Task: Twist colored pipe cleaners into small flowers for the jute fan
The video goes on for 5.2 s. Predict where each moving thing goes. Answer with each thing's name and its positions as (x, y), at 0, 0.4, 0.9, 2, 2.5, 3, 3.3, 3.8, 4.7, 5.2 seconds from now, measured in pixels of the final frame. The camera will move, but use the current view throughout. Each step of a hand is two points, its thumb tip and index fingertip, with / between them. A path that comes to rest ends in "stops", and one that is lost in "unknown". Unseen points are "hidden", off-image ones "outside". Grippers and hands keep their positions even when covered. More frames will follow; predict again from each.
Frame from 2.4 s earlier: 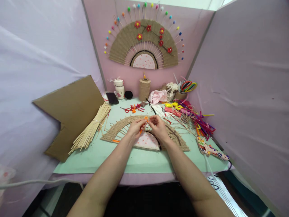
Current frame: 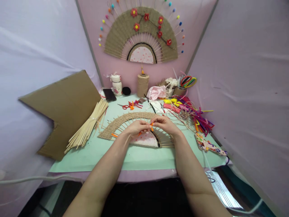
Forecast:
orange pipe cleaner: (140, 133) (118, 138) (124, 136) (124, 137) (140, 127) (142, 129) (145, 126) (139, 113) (134, 118) (138, 114)
left hand: (152, 127)/(150, 129) (150, 125)/(148, 128) (148, 121)/(149, 123) (148, 122)/(148, 124) (146, 116)/(146, 117) (147, 120)/(148, 117) (148, 119)/(150, 118) (151, 120)/(151, 120) (149, 119)/(149, 118) (150, 125)/(150, 127)
right hand: (152, 124)/(151, 125) (150, 122)/(151, 124) (150, 119)/(151, 121) (149, 118)/(149, 120) (152, 114)/(149, 116) (150, 117)/(149, 116) (153, 115)/(154, 114) (154, 113)/(156, 114) (152, 115)/(149, 116) (150, 120)/(150, 121)

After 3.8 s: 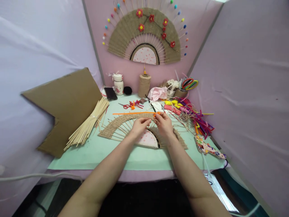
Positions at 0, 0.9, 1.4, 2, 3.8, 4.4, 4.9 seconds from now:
orange pipe cleaner: (141, 113) (135, 118) (140, 114) (151, 105) (142, 108) (141, 114) (141, 110)
left hand: (152, 120)/(152, 120) (150, 119)/(150, 119) (151, 126)/(151, 128) (152, 122)/(150, 123) (150, 125)/(149, 123) (153, 123)/(151, 123) (153, 123)/(150, 120)
right hand: (156, 114)/(157, 114) (154, 115)/(150, 117) (151, 120)/(151, 122) (151, 118)/(152, 119) (154, 123)/(153, 125) (153, 124)/(152, 125) (155, 122)/(154, 125)

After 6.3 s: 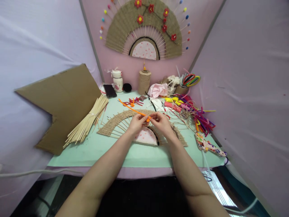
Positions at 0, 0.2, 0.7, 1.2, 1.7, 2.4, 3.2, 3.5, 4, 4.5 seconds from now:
orange pipe cleaner: (136, 112) (137, 111) (139, 112) (143, 113) (140, 101) (142, 106) (145, 104) (138, 105) (135, 109) (132, 109)

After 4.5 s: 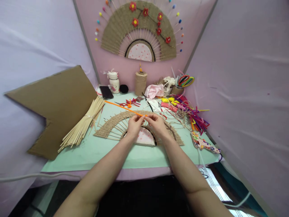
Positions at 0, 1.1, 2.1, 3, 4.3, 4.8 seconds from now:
orange pipe cleaner: (129, 110) (132, 113) (148, 104) (150, 113) (135, 111) (139, 111)
left hand: (145, 116)/(144, 117) (148, 117)/(146, 120) (150, 119)/(147, 122) (148, 120)/(148, 120) (146, 118)/(145, 118) (146, 118)/(144, 119)

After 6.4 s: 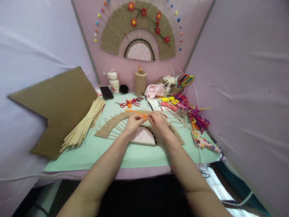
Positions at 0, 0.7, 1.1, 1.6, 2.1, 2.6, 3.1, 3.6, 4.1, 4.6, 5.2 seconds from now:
orange pipe cleaner: (139, 113) (137, 110) (137, 113) (137, 113) (149, 109) (153, 111) (151, 110) (151, 111) (145, 115) (145, 113) (140, 114)
right hand: (148, 117)/(147, 119) (147, 117)/(148, 119) (148, 118)/(149, 120) (148, 119)/(148, 121) (146, 118)/(147, 120) (149, 115)/(149, 117) (149, 116)/(148, 118) (150, 116)/(150, 119) (149, 124)/(146, 125) (149, 118)/(148, 122) (147, 119)/(145, 118)

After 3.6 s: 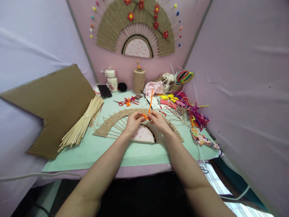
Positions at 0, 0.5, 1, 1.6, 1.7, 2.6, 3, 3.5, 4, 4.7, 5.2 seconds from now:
orange pipe cleaner: (150, 109) (143, 113) (143, 111) (139, 112) (139, 112) (137, 113) (138, 115) (137, 112) (136, 114) (139, 111) (144, 115)
left hand: (146, 118)/(144, 116) (146, 122)/(147, 121) (146, 117)/(144, 116) (146, 115)/(143, 114) (146, 115)/(143, 115) (144, 114)/(142, 115) (143, 116)/(140, 116) (145, 115)/(143, 116) (143, 115)/(139, 117) (146, 115)/(139, 112) (150, 119)/(143, 115)
right hand: (148, 114)/(149, 117) (148, 122)/(144, 123) (148, 116)/(147, 120) (146, 117)/(144, 117) (146, 117)/(144, 116) (146, 117)/(145, 117) (145, 118)/(142, 120) (145, 116)/(147, 119) (144, 118)/(145, 121) (146, 116)/(147, 118) (150, 113)/(147, 112)

